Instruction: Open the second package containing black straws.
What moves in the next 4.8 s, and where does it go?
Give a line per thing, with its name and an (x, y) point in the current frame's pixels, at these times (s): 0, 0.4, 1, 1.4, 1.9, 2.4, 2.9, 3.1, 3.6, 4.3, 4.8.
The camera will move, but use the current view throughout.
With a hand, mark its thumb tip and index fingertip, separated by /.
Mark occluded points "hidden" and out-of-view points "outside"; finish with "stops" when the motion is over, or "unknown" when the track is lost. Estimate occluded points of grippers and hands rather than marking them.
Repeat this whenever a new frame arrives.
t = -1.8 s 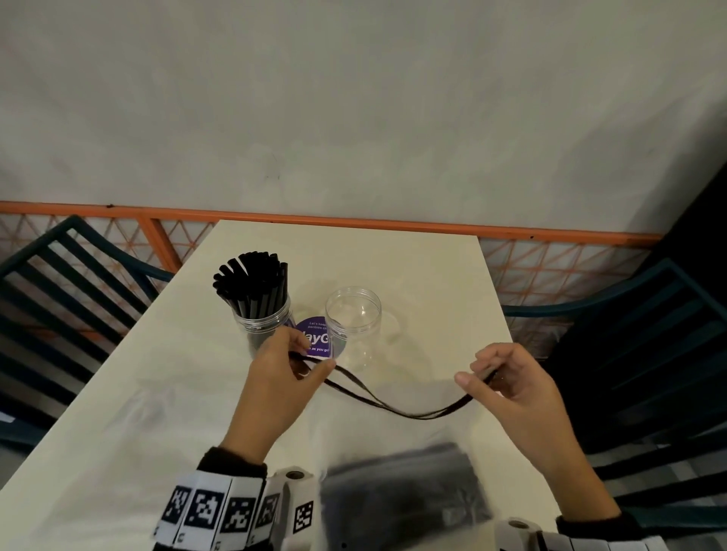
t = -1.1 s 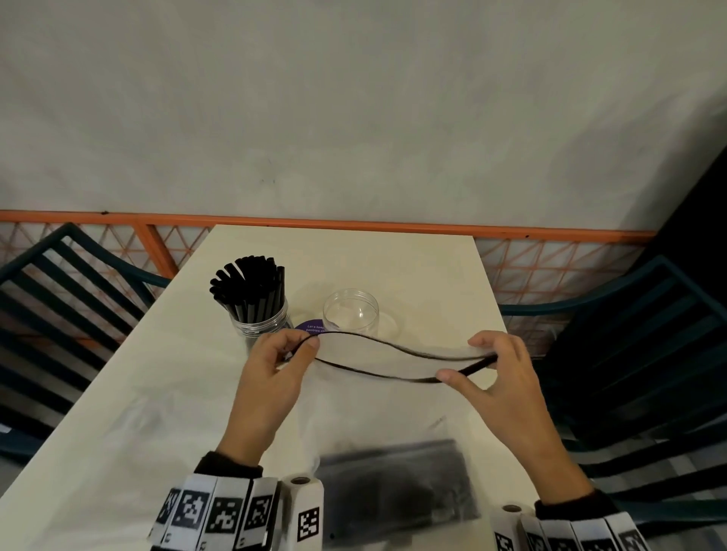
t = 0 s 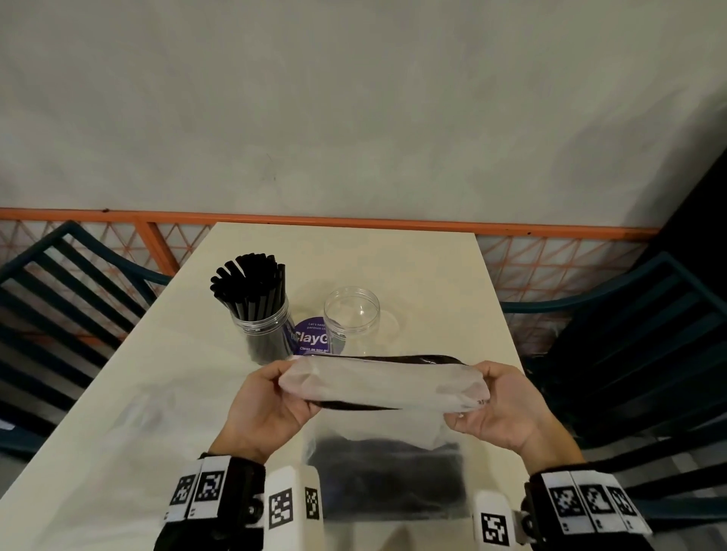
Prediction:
frosted plastic zip bag: (386, 426) (387, 419) (383, 415) (395, 402) (392, 402) (386, 397) (387, 398) (383, 401) (382, 402) (388, 412) (392, 411)
bundle of thin black straws: (386, 479) (386, 469) (385, 484) (387, 442) (389, 432) (384, 446) (378, 429) (381, 431) (384, 423) (385, 441) (392, 444)
left hand: (311, 359)/(324, 350) (328, 379)/(327, 348) (321, 364)/(344, 366) (310, 367)/(327, 356) (322, 399)/(297, 374) (318, 368)/(341, 367) (337, 381)/(340, 368) (317, 394)/(317, 378) (335, 393)/(341, 397) (331, 399)/(319, 375) (322, 395)/(321, 402)
right hand: (463, 375)/(446, 371) (461, 352)/(461, 342) (436, 369)/(429, 360) (468, 351)/(455, 347) (482, 358)/(487, 351) (449, 364)/(450, 354) (452, 368)/(459, 354) (463, 377)/(472, 357) (441, 384)/(430, 379) (461, 390)/(469, 380) (469, 384)/(467, 375)

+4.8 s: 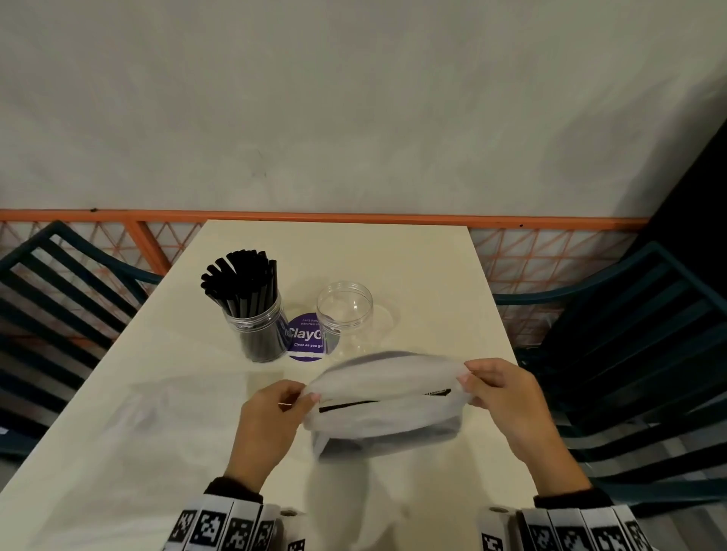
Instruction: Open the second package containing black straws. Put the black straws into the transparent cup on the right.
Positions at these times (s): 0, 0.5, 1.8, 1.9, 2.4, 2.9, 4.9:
frosted plastic zip bag: (386, 403) (389, 414) (390, 422) (392, 424) (382, 420) (382, 416) (384, 426)
bundle of thin black straws: (386, 436) (385, 432) (385, 424) (387, 423) (382, 429) (382, 419) (387, 428)
left hand: (315, 390)/(315, 396) (310, 385)/(330, 387) (313, 411)/(325, 408) (311, 412)/(323, 410) (324, 413)/(316, 412) (306, 416)/(332, 412) (327, 396)/(321, 399)
right hand: (462, 375)/(460, 366) (467, 387)/(469, 393) (467, 416)/(474, 399) (484, 418)/(482, 402) (455, 404)/(453, 397) (461, 417)/(434, 412) (391, 421)/(385, 402)

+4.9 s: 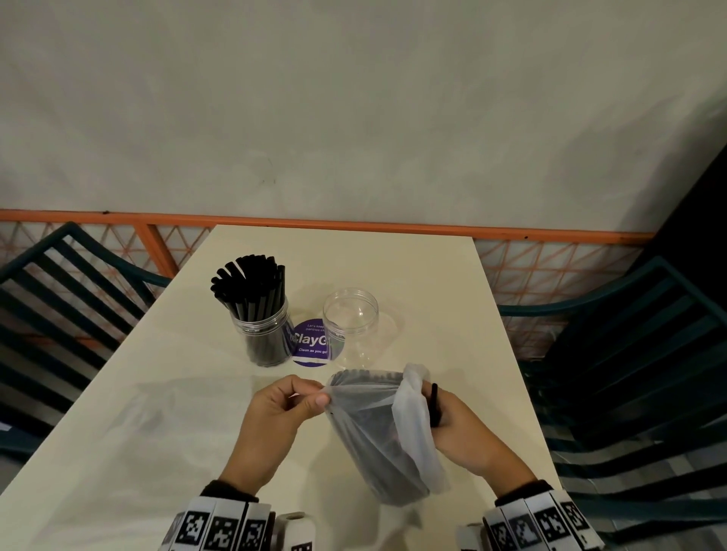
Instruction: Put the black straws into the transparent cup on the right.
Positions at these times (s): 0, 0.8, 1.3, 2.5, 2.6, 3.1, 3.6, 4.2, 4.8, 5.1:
frosted plastic zip bag: (389, 432) (386, 438) (384, 426) (386, 427) (388, 427) (382, 437) (361, 444) (365, 440) (369, 425) (374, 408)
bundle of thin black straws: (392, 434) (400, 434) (418, 421) (417, 419) (419, 416) (411, 414) (398, 417) (382, 403) (366, 383) (365, 361)
left hand: (332, 400)/(327, 404) (342, 405)/(338, 394) (343, 392)/(335, 377) (364, 390)/(366, 394) (373, 402)/(373, 373) (360, 398)/(362, 371) (339, 384)/(342, 378) (343, 438)/(324, 360) (323, 398)/(305, 368) (340, 401)/(318, 387)
right hand: (396, 427)/(390, 408) (390, 424)/(403, 409) (411, 417)/(409, 388) (395, 431)/(397, 395) (401, 425)/(404, 397) (389, 450)/(395, 383) (376, 465)/(377, 394) (388, 471)/(382, 412) (420, 415)/(404, 385) (415, 399)/(426, 389)

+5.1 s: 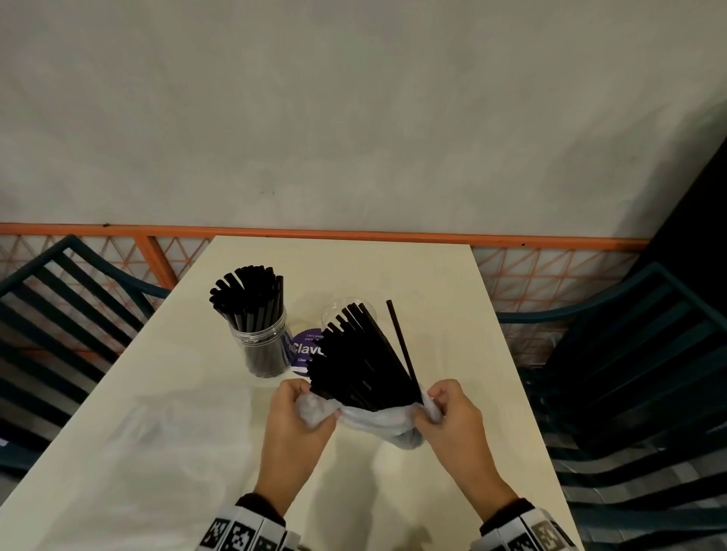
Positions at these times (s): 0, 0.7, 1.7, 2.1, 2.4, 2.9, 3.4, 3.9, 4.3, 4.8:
frosted plastic zip bag: (373, 418) (366, 411) (380, 419) (374, 433) (373, 456) (375, 454) (362, 447) (365, 430) (448, 320) (421, 243)
bundle of thin black straws: (363, 370) (373, 356) (386, 363) (376, 371) (395, 398) (390, 383) (374, 422) (356, 383) (392, 317) (372, 288)
left hand: (339, 412)/(317, 398) (386, 415)/(346, 389) (383, 432)/(389, 429) (355, 362)/(338, 323) (414, 376)/(388, 332) (397, 362)/(392, 360) (401, 366)/(408, 352) (358, 337)/(372, 320) (355, 299)/(349, 261) (375, 324)/(343, 283)
right hand: (415, 408)/(425, 398) (397, 415)/(411, 416) (387, 432)/(388, 407) (383, 431)/(388, 423) (369, 453)/(371, 424) (373, 445)/(379, 417) (357, 443)/(369, 407) (375, 431)/(384, 405) (449, 324)/(451, 308) (401, 264)/(401, 257)

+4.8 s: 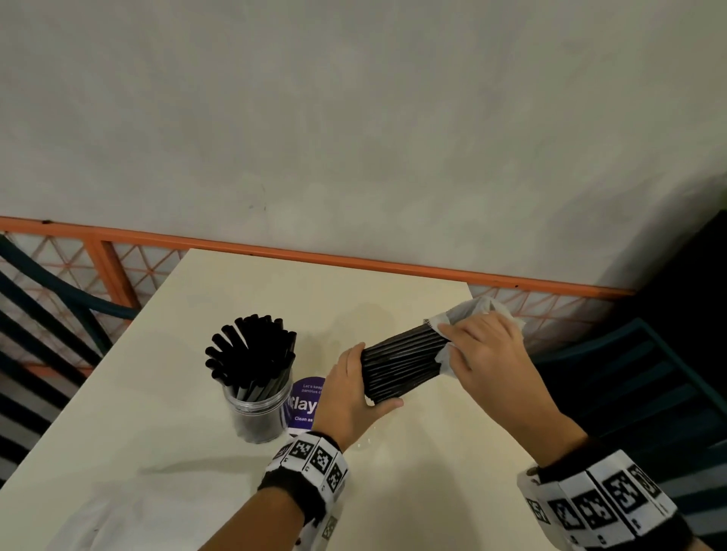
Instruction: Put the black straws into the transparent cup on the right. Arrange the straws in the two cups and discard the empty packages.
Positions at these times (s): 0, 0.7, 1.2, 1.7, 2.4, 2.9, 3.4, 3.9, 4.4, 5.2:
frosted plastic zip bag: (475, 320) (407, 324) (388, 368) (390, 312) (359, 449) outside outside outside outside outside
bundle of thin black straws: (407, 359) (372, 388) (377, 384) stops
left hand: (405, 400)/(364, 342) (401, 409)/(354, 336) (359, 393)/(357, 349) (349, 342)/(351, 323) (248, 474)/(237, 482) outside outside outside outside outside
right hand: (452, 344)/(447, 330) (377, 390)/(375, 379) (430, 373)/(457, 345) (425, 378)/(442, 343) (463, 450)/(488, 459) outside/(393, 497) outside/(370, 535) outside outside/(208, 542) outside

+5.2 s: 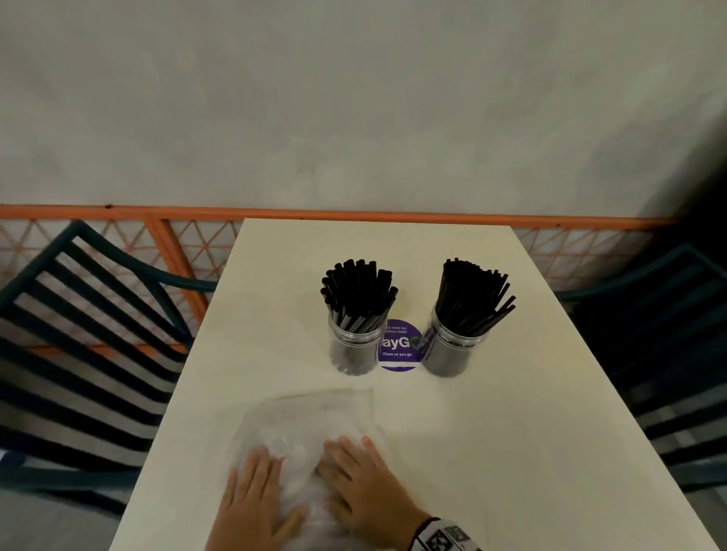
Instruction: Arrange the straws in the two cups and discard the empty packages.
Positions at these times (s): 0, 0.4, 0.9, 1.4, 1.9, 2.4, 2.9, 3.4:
frosted plastic zip bag: (309, 471) (301, 420) stops
bundle of thin black straws: (467, 309) (467, 309) (477, 298) (470, 294) stops
left hand: (304, 508)/(283, 486) (315, 447)/(287, 407) (523, 330)/(434, 268) (504, 308)/(470, 262) (502, 311)/(469, 276) (501, 319)/(474, 272) (499, 319)/(466, 259) (497, 311)/(466, 277)
right hand: (328, 515)/(325, 497) (481, 406)/(467, 397) (492, 338)/(501, 271) (455, 314)/(474, 274) (454, 311)/(455, 276) (449, 318)/(452, 275) (454, 310)/(466, 259) (452, 311)/(446, 284)

